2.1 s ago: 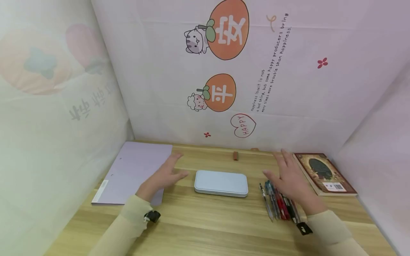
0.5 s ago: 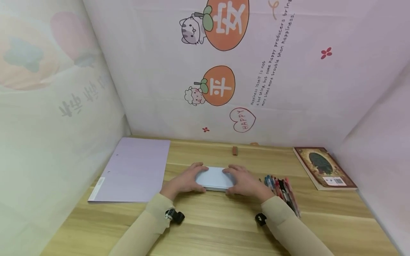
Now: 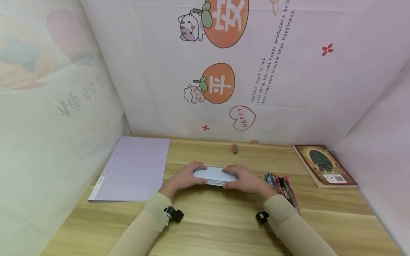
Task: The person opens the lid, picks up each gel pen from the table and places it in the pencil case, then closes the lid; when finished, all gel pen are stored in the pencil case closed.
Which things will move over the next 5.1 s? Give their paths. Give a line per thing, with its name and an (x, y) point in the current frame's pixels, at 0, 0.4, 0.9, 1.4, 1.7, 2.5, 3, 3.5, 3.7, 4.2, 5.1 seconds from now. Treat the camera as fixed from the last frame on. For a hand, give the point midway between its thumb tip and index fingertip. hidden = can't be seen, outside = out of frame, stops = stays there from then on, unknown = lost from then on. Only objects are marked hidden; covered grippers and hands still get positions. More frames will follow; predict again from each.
left hand: (212, 175) (211, 174) (211, 175) (208, 174) (203, 171) (204, 176) stops
right hand: (226, 177) (225, 178) (225, 178) (227, 174) (231, 166) (253, 152) (258, 156) (278, 166) (287, 170) (297, 179) (297, 189)

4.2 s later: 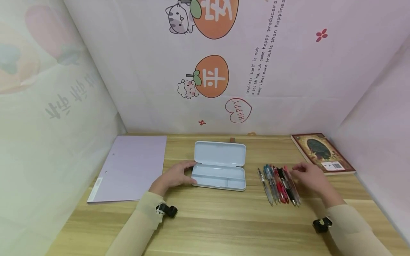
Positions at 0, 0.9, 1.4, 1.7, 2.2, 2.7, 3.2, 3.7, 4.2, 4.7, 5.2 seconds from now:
clear gel pen with pink clip: (292, 185) (291, 184) (291, 184) (291, 184) (292, 184) (283, 178) (259, 177) (231, 171) (217, 174) (214, 175) (214, 175)
right hand: (295, 170) (295, 180) (293, 180) (292, 180) (294, 179) (286, 177) (259, 174) (234, 171) (221, 173) stops

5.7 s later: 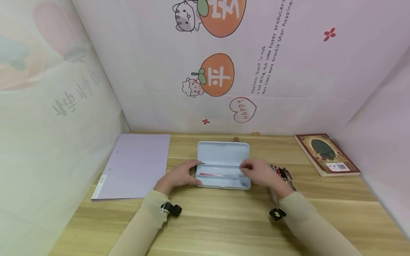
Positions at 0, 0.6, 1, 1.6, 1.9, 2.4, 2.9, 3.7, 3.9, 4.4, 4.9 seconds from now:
clear gel pen with maroon clip: (290, 180) (294, 185) (294, 184) (292, 182) (276, 173) (240, 170) (221, 169) (218, 173) stops
right hand: (245, 169) (297, 182) (295, 185) (295, 182) (279, 176) (247, 172) (227, 171) (225, 172) (225, 172) (227, 171) (241, 170)

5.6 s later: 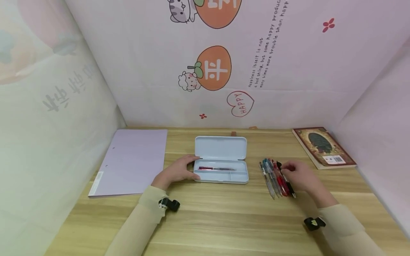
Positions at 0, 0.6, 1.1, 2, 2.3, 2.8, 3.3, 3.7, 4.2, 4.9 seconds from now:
black gel pen: (286, 180) (287, 180) (287, 179) (289, 175) (280, 172) (254, 169) (228, 166) (219, 165) stops
right hand: (284, 169) (289, 180) (289, 179) (292, 174) (283, 172) (260, 170) (236, 167) (226, 166) (222, 165) (222, 165)

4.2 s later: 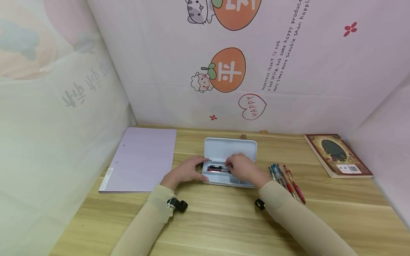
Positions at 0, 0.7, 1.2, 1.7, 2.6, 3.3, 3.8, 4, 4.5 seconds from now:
right hand: (231, 168) (232, 167) (237, 168) (257, 168) (300, 180) (301, 187) (299, 187) (299, 187) (294, 183)

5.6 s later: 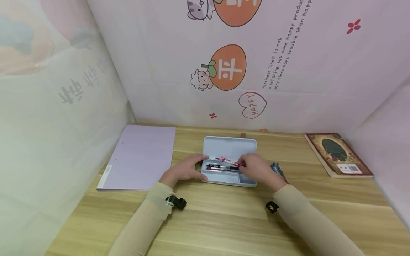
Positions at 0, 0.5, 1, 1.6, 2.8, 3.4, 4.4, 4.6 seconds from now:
clear gel pen with red cap: (288, 183) (288, 183) (288, 183) hidden (288, 183) (289, 182) (266, 170) (258, 169)
right hand: (243, 167) (236, 165) (234, 166) (246, 167) (290, 180) (291, 181) (268, 169) (259, 168)

